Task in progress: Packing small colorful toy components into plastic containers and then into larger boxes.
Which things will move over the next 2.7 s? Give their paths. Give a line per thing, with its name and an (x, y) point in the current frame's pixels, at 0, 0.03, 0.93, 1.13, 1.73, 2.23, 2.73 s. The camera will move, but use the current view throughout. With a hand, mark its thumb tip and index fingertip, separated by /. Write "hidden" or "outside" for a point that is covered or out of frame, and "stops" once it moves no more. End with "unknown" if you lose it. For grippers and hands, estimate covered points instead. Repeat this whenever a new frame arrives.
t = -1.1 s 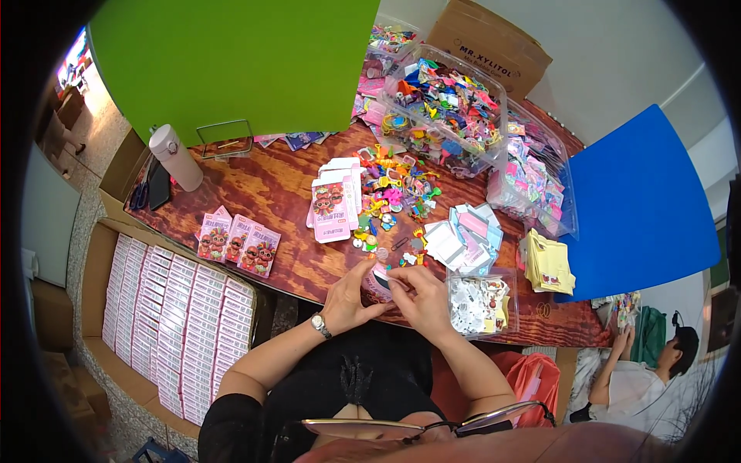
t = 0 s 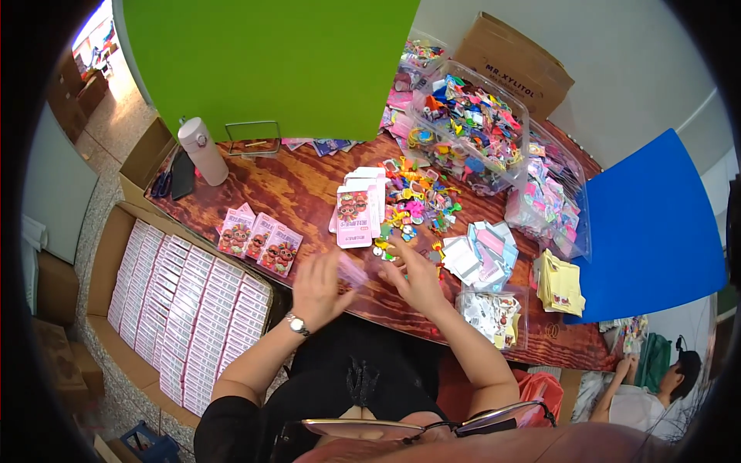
pink printed toy box: (348, 272) (337, 268) (286, 255) stops
flat pink printed carton: (353, 213) (353, 213) (327, 213) (321, 224) stops
pink printed folding carton: hidden hidden (366, 214) (359, 231) (361, 240) (379, 258) (375, 263)
left hand: (355, 295)/(337, 248) (347, 290)/(329, 246) (355, 249)/(321, 213) (379, 247)/(331, 206) (387, 264)/(339, 216) (384, 275)/(369, 246) (381, 277)/(363, 234)
right hand: (388, 265)/(392, 236) (382, 260)/(390, 231) (390, 237)/(392, 236) (387, 262)/(387, 257) (384, 277)/(387, 266) (387, 274)/(388, 256) (391, 267)/(391, 258)

